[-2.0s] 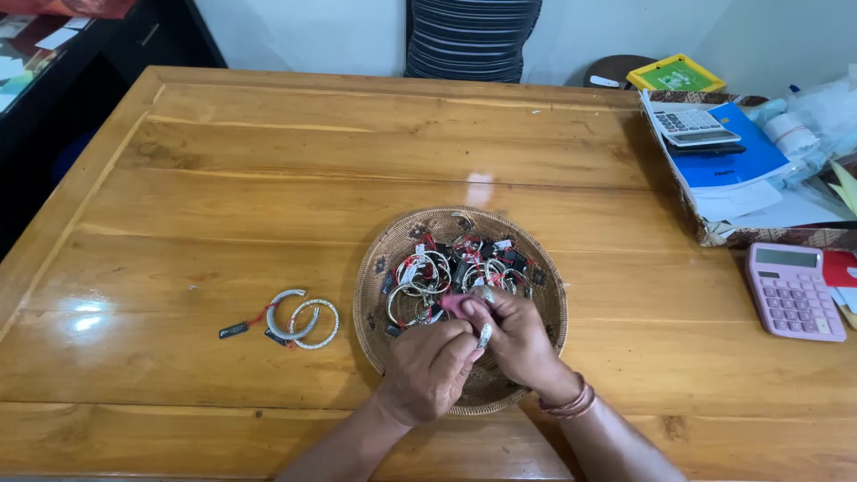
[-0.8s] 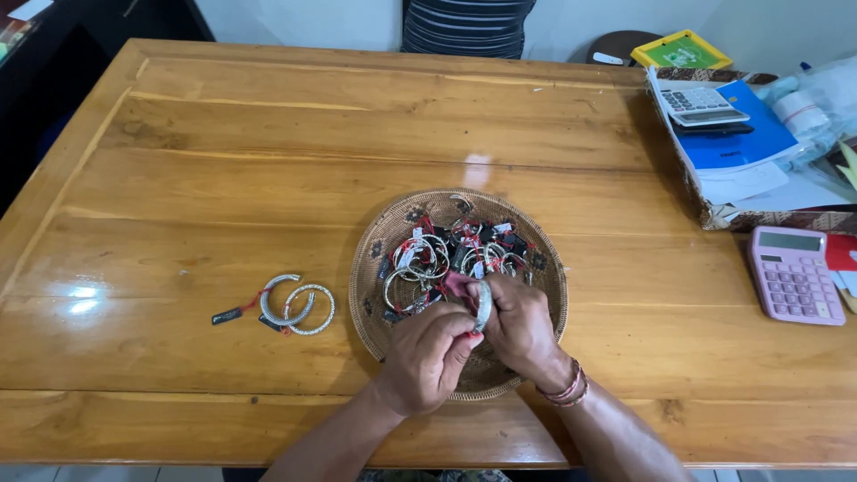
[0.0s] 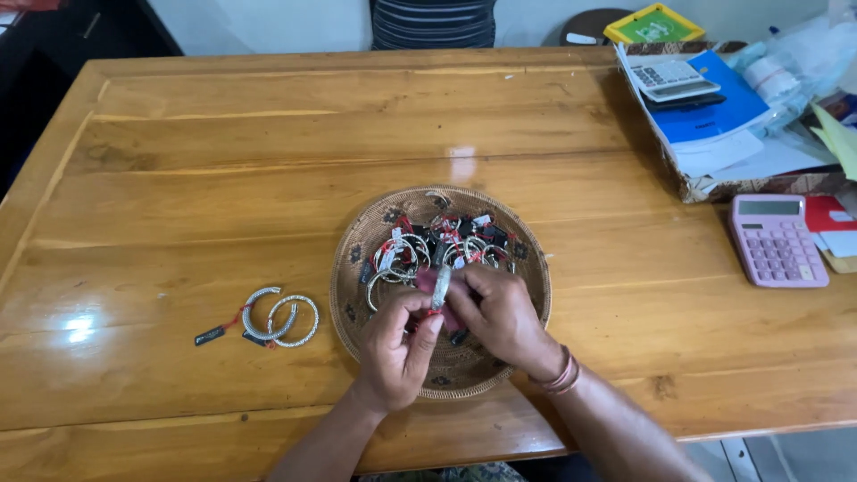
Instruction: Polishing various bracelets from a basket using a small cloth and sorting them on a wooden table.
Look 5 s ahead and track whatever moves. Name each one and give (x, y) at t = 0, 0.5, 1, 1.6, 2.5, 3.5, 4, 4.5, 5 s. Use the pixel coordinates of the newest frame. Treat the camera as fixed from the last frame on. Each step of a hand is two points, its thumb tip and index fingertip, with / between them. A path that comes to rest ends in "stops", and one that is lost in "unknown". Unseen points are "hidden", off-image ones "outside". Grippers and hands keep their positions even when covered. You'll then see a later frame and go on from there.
wide silver cuff bracelet: (441, 287) (417, 274) (455, 295) (441, 297) (458, 294) (462, 290) (458, 295) (456, 294) (439, 273)
small maroon polishing cloth: (439, 295) (476, 238) (429, 282) (419, 286) (434, 280) (452, 290) (443, 284) (438, 286) (478, 252)
left hand: (436, 320)/(436, 308) (412, 300)/(418, 300) (447, 328)/(449, 316) (439, 327)/(438, 311) (448, 325)/(448, 318) (457, 314)/(454, 315) (460, 317)/(442, 324) (459, 313)/(445, 321) (435, 303)/(438, 310)
right hand: (444, 285)/(457, 303) (495, 246)/(481, 249) (445, 293)/(451, 308) (433, 304)/(414, 284) (455, 278)/(461, 287) (448, 284)/(444, 272) (455, 277)/(450, 280) (443, 304)/(432, 283) (498, 250)/(491, 241)

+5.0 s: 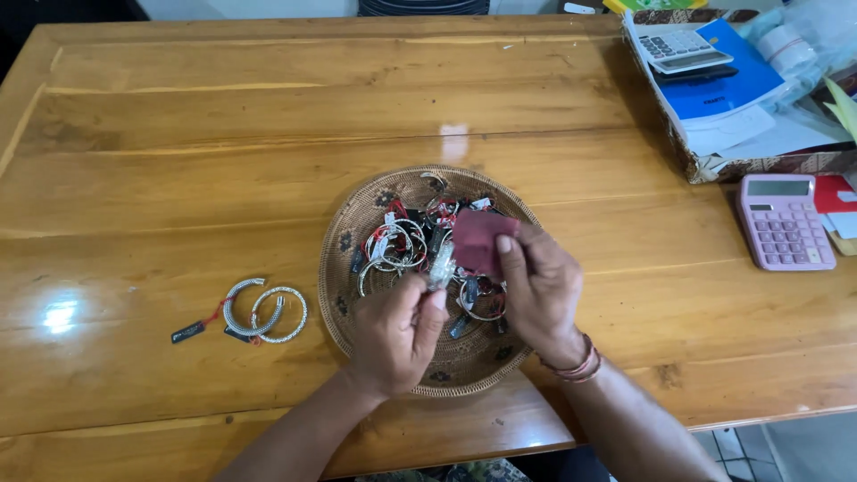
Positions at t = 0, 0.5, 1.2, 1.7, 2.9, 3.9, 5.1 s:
wide silver cuff bracelet: (441, 265) (455, 282) (473, 296) (494, 303) (439, 266) (475, 293) (469, 295)
small maroon polishing cloth: (482, 241) (467, 312) (453, 290) (459, 284) (461, 298) (454, 276) (449, 279)
left hand: (438, 299)/(439, 306) (449, 308)/(451, 306) (473, 324)/(457, 323) (467, 320)/(462, 322) (435, 302)/(430, 316) (467, 318)/(450, 329) (467, 314)/(448, 319)
right hand: (505, 240)/(497, 229) (462, 271)/(455, 274) (446, 282)/(444, 286) (466, 261)/(450, 291) (455, 284)/(456, 264) (457, 271)/(447, 275) (452, 283)/(455, 280)

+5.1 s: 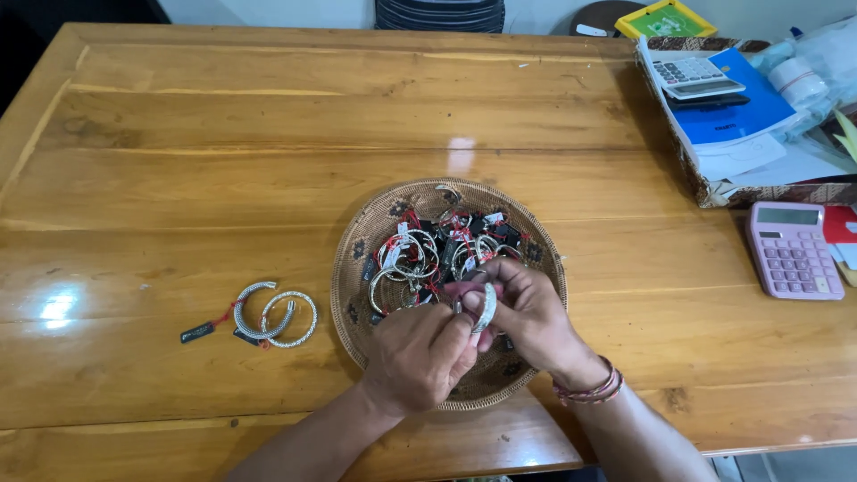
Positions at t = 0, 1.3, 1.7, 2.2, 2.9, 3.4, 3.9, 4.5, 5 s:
wide silver cuff bracelet: (486, 309) (497, 312) (460, 296) (477, 301) (443, 266) (484, 300) (507, 313) (498, 306) (489, 304)
small maroon polishing cloth: (463, 292) (464, 301) (479, 323) (482, 279) (487, 292) (474, 315) (472, 285) (467, 288) (482, 279)
left hand: (483, 328)/(464, 332) (487, 338)/(470, 345) (455, 328)/(450, 332) (470, 332)/(465, 330) (439, 298)/(436, 295) (476, 322)/(473, 305) (480, 325)/(476, 317) (484, 318)/(469, 324) (475, 329)/(475, 312)
right hand: (467, 296)/(469, 293) (470, 295)/(464, 284) (468, 305)/(456, 289) (481, 279)/(465, 280) (482, 293)/(481, 263) (460, 293)/(467, 270) (472, 282)/(468, 279) (469, 298)/(474, 273) (494, 282)/(503, 301)

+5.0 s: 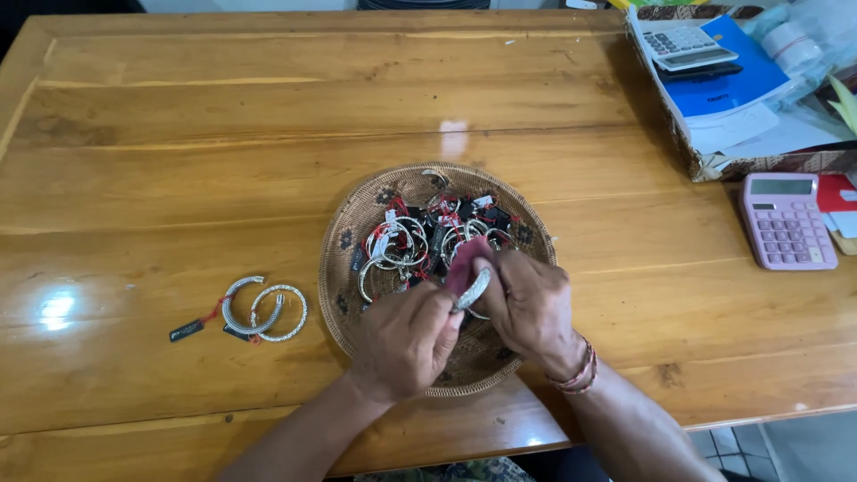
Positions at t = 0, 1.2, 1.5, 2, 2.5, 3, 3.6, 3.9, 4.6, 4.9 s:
wide silver cuff bracelet: (474, 289) (455, 286) (486, 267) (478, 270) (451, 259) (482, 272) stops
small maroon polishing cloth: (467, 264) (459, 312) (463, 277) (463, 283) (468, 285) (473, 305) (460, 272) stops
left hand: (459, 314)/(460, 298) (437, 289)/(448, 247) (449, 323)/(456, 248) (469, 311)/(465, 307) (448, 298)/(455, 298) (469, 311)/(472, 302) (457, 306)/(464, 289) (454, 304)/(463, 285) (456, 308)/(464, 288) (461, 311)/(467, 289)
right hand: (479, 267)/(489, 285) (448, 280)/(445, 281) (480, 256)/(478, 256) (465, 258)/(462, 273) (472, 261)/(462, 272) (456, 275)/(457, 291) (454, 274)/(446, 263) (464, 266)/(465, 276) (459, 273)/(471, 286) (459, 273)/(454, 268)

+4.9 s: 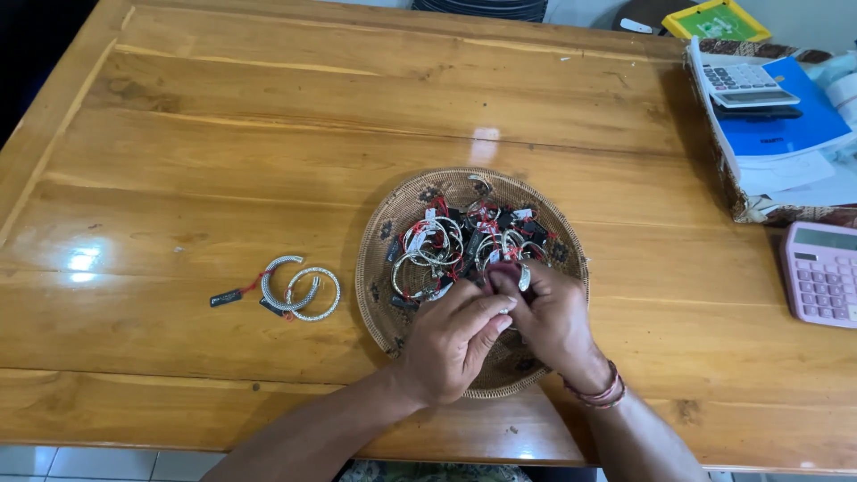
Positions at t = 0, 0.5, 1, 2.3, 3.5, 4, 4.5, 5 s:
wide silver cuff bracelet: (522, 281) (523, 282) (524, 284) (516, 274) (531, 281) (527, 287) (536, 303) (534, 307)
small maroon polishing cloth: (502, 274) (496, 281) (500, 282) (509, 306) (503, 287) (502, 274) (502, 282) (498, 289)
left hand: (503, 319)/(510, 298) (504, 316)/(511, 297) (504, 323)/(512, 303) (494, 307)/(499, 304) (511, 316)/(502, 266) (511, 314)/(509, 289) (518, 319)/(503, 306) (524, 323)/(515, 305)
right hand: (498, 281)/(492, 275) (491, 284)/(483, 278) (493, 288)/(485, 282) (507, 281)/(491, 269) (511, 264)/(510, 256) (517, 259)/(514, 273) (512, 265)/(509, 282) (493, 271)/(484, 287)

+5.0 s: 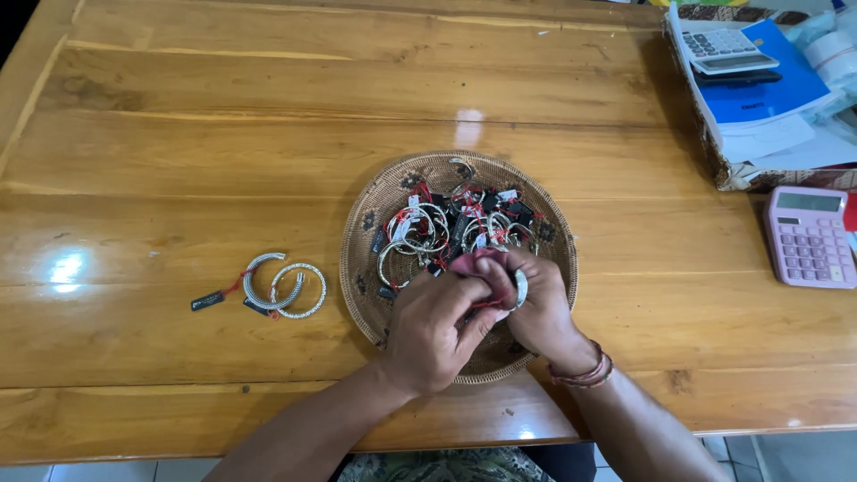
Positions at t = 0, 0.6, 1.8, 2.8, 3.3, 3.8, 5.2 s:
wide silver cuff bracelet: (518, 289) (493, 292) (494, 280) (491, 286) (477, 270) (504, 284) (483, 269)
small maroon polishing cloth: (482, 273) (485, 276) (465, 260) (473, 270) (493, 296) (481, 263) (490, 307)
left hand: (509, 306)/(499, 288) (501, 323)/(492, 318) (491, 310)/(486, 306) (488, 320)/(486, 314) (465, 299)/(464, 291) (493, 315)/(488, 306) (472, 290)/(475, 290)
right hand: (476, 255)/(468, 272) (479, 273)/(478, 260) (494, 262)/(478, 242) (482, 271)/(480, 254) (482, 278)/(481, 283) (485, 264)/(485, 255) (479, 277)/(475, 262)

